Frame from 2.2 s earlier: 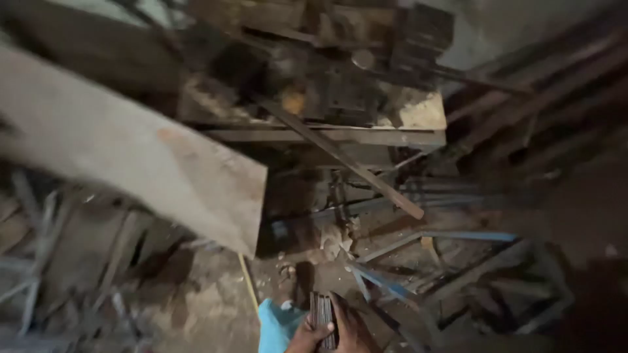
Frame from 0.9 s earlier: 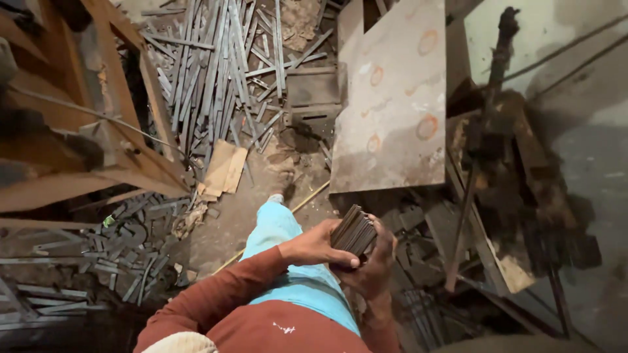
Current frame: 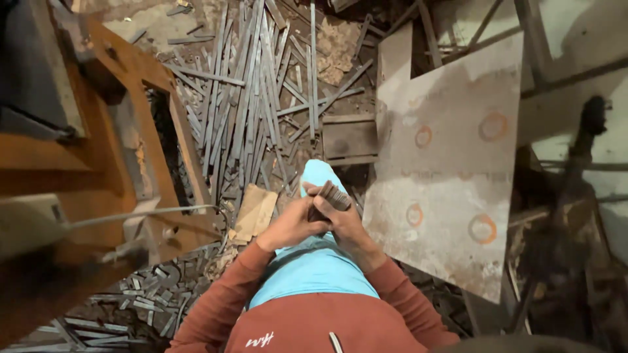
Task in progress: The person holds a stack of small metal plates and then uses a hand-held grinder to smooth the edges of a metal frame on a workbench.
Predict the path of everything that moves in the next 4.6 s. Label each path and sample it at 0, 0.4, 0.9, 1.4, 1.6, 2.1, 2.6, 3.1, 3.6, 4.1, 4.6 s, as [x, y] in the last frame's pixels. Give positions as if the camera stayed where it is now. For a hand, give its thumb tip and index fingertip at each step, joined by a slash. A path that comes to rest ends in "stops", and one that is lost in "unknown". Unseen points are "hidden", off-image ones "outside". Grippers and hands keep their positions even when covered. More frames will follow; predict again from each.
stack of small metal plates: [331, 200] [318, 70] outside outside outside outside outside outside outside outside outside
left hand: [329, 226]/[332, 200] [319, 94]/[309, 77] outside outside outside outside outside outside outside outside outside
right hand: [317, 199]/[310, 189] [315, 60]/[308, 60] outside outside outside outside outside outside outside outside outside

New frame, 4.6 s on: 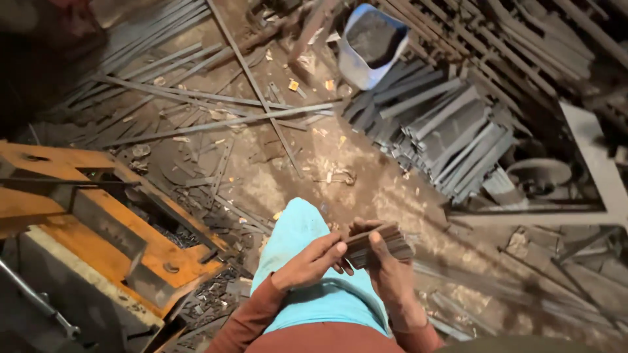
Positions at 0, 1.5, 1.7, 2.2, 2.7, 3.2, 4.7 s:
stack of small metal plates: [377, 246] outside outside outside outside outside outside
left hand: [344, 245]/[352, 254] outside outside outside outside outside outside
right hand: [375, 236]/[369, 223] outside outside outside outside outside outside

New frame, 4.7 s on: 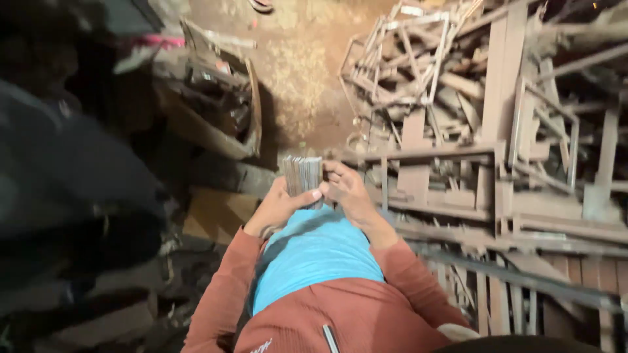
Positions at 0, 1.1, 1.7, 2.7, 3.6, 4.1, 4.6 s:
stack of small metal plates: [302, 178] outside outside outside outside outside outside
left hand: [318, 196]/[321, 188] outside outside outside outside outside outside
right hand: [322, 186]/[316, 166] outside outside outside outside outside outside

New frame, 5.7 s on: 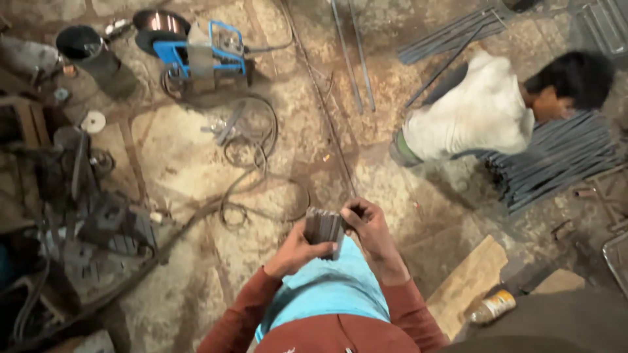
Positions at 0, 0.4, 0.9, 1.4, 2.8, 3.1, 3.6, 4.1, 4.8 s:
stack of small metal plates: [323, 230] [325, 117] outside outside outside outside outside outside outside
left hand: [333, 246]/[331, 228] [336, 122]/[337, 114] [359, 0]/outside outside outside outside outside outside outside
right hand: [343, 210]/[342, 214] [338, 98]/[336, 102] outside outside/[378, 5] outside outside outside outside outside

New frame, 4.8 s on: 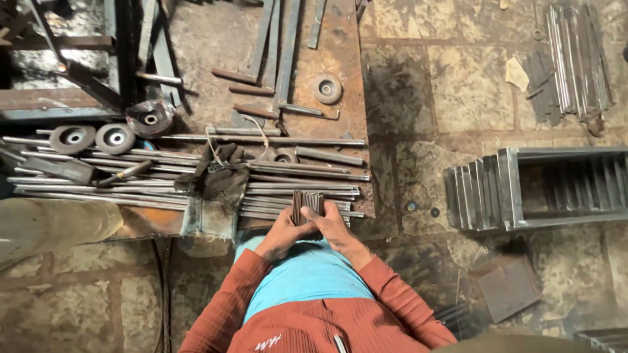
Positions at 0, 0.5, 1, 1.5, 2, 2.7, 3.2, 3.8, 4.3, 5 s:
stack of small metal plates: [308, 207] [277, 200] [257, 211] [246, 217] [243, 214] [289, 203] [322, 204] [339, 163] [325, 124] [320, 126]
left hand: [315, 224]/[316, 217] [286, 212]/[287, 206] [269, 223]/[270, 212] [255, 229]/[255, 219] [252, 225]/[252, 215] [305, 212]/[302, 203] [333, 220]/[331, 212] [343, 182]/[344, 167] [327, 135]/[331, 118] [323, 136]/[325, 120]
right hand: [304, 210]/[303, 207] [280, 206]/[278, 197] [268, 220]/[266, 208] [265, 243]/[269, 226] [272, 239]/[271, 230] [310, 215]/[312, 195] [313, 206]/[311, 196] [325, 165]/[323, 159] [312, 126]/[307, 115] [318, 130]/[316, 111]

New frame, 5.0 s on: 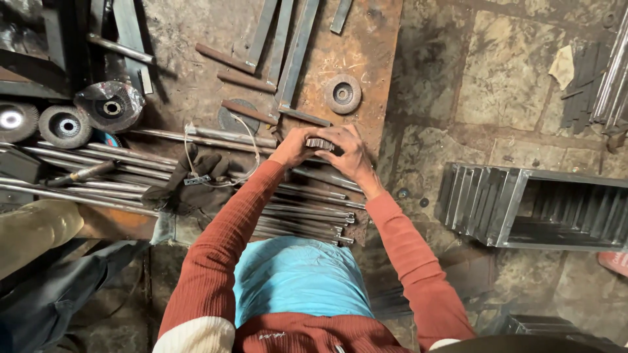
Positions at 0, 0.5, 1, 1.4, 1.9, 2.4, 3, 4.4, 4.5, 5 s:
stack of small metal plates: [321, 145] [317, 144] [315, 144] [315, 142] [314, 163] [339, 222] [361, 260] [309, 265] stops
left hand: [322, 153]/[328, 134] [322, 150]/[326, 134] [323, 145]/[322, 138] [322, 142]/[321, 134] [329, 182]/[327, 168] [352, 235]/[348, 226] [377, 271]/[373, 256] [327, 277]/[321, 260] stops
right hand: [317, 154]/[319, 132] [308, 152]/[313, 136] [297, 141]/[310, 133] [293, 135]/[311, 129] [306, 149]/[320, 149] [402, 242]/[410, 228] [429, 327]/[431, 308] [402, 352]/[406, 335] [401, 346]/[406, 328] [407, 332]/[415, 312]

